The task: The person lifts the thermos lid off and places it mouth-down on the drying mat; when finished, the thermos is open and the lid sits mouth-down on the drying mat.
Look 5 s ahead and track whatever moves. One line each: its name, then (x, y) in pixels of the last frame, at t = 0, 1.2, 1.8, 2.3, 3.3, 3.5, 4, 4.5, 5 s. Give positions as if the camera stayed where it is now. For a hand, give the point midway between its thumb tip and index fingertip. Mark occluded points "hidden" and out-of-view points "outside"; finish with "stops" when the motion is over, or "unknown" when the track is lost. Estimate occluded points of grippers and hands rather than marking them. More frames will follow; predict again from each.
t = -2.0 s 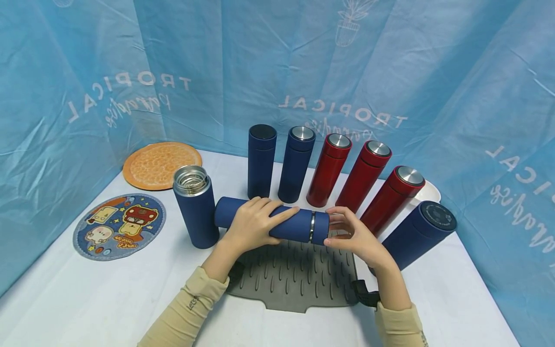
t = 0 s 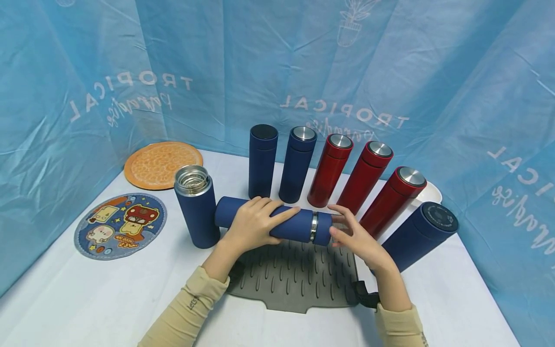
blue thermos body: (265, 220) (271, 201) (244, 172) (230, 173) (220, 170) stops
blue thermos lid: (323, 229) (339, 220) (338, 221) (336, 221) (289, 210) (279, 211) (271, 216) stops
left hand: (285, 225) (277, 204) (239, 169) (226, 165) (214, 161) unknown
right hand: (321, 218) (335, 213) (333, 215) (331, 216) (280, 206) (271, 209) (263, 214) (262, 213) (278, 209)

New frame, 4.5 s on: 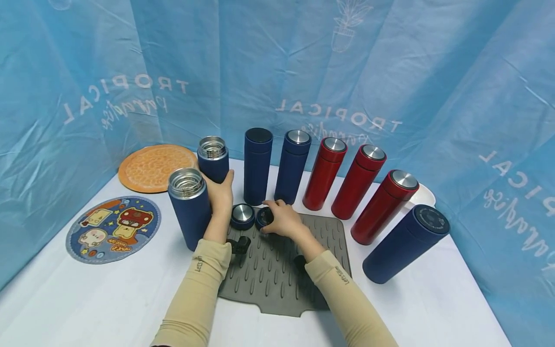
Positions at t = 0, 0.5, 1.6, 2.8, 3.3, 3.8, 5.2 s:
blue thermos body: (256, 173) (256, 173) (257, 171) (257, 173) (260, 181) (265, 193) (265, 214)
blue thermos lid with black top: (258, 139) (258, 139) (258, 140) (255, 141) (251, 146) (270, 174) (317, 222)
left hand: (209, 164) (230, 178) (250, 161) (250, 156) (250, 163) (262, 184) (289, 217)
right hand: (257, 215) (273, 211) (317, 236) (316, 237) (316, 238) (317, 234) (312, 212)

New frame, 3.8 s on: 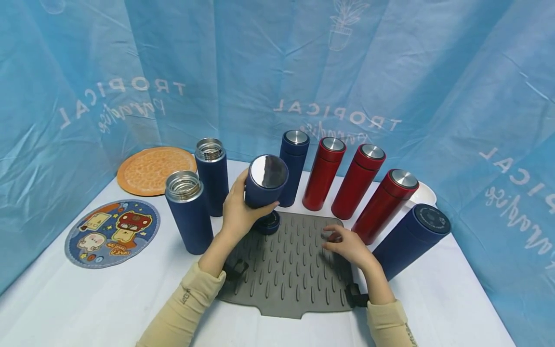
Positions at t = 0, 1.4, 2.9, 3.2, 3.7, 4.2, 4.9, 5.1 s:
blue thermos body: (262, 196) (263, 217) stops
blue thermos lid with black top: (268, 175) (316, 223) stops
left hand: (260, 186) (288, 218) (287, 223) stops
right hand: (317, 235) (311, 214) (312, 219) (312, 224) (312, 216) (314, 213) (311, 219) (314, 213)

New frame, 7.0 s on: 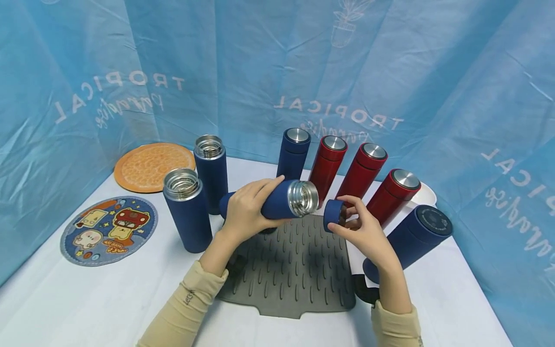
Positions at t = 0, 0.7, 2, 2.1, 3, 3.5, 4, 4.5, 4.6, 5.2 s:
blue thermos body: (271, 201) (260, 175) (256, 167) stops
blue thermos lid with black top: (334, 215) (331, 219) (327, 222) (326, 222) (294, 221) (289, 222) (294, 227) stops
left hand: (280, 200) (258, 170) (249, 155) (249, 154) (248, 155) (248, 154) (248, 155) (249, 156) (249, 157) (281, 172)
right hand: (326, 211) (322, 214) (317, 216) (316, 216) (285, 217) (281, 221) (290, 215) (317, 228) stops

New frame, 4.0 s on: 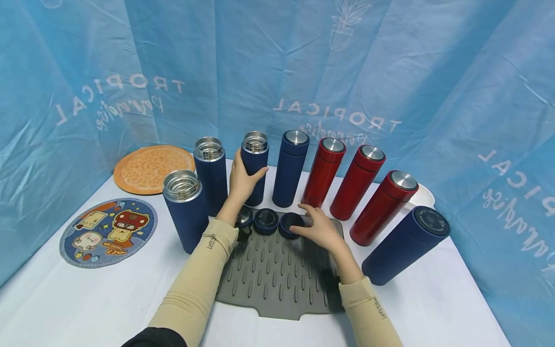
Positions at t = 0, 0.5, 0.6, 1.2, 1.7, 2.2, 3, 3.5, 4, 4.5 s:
blue thermos with silver-topped lid: (290, 169) (290, 169) (290, 169) (290, 169) (291, 168) (291, 168) (289, 170) (279, 185) (289, 208) (277, 213)
left hand: (248, 156) (249, 157) (249, 159) (280, 174) (285, 162) (284, 162) (283, 169) (273, 188) (288, 208) (293, 217)
right hand: (289, 217) (316, 229) (317, 230) (317, 232) (317, 232) (316, 233) (316, 233) (319, 226) (325, 212) (325, 210)

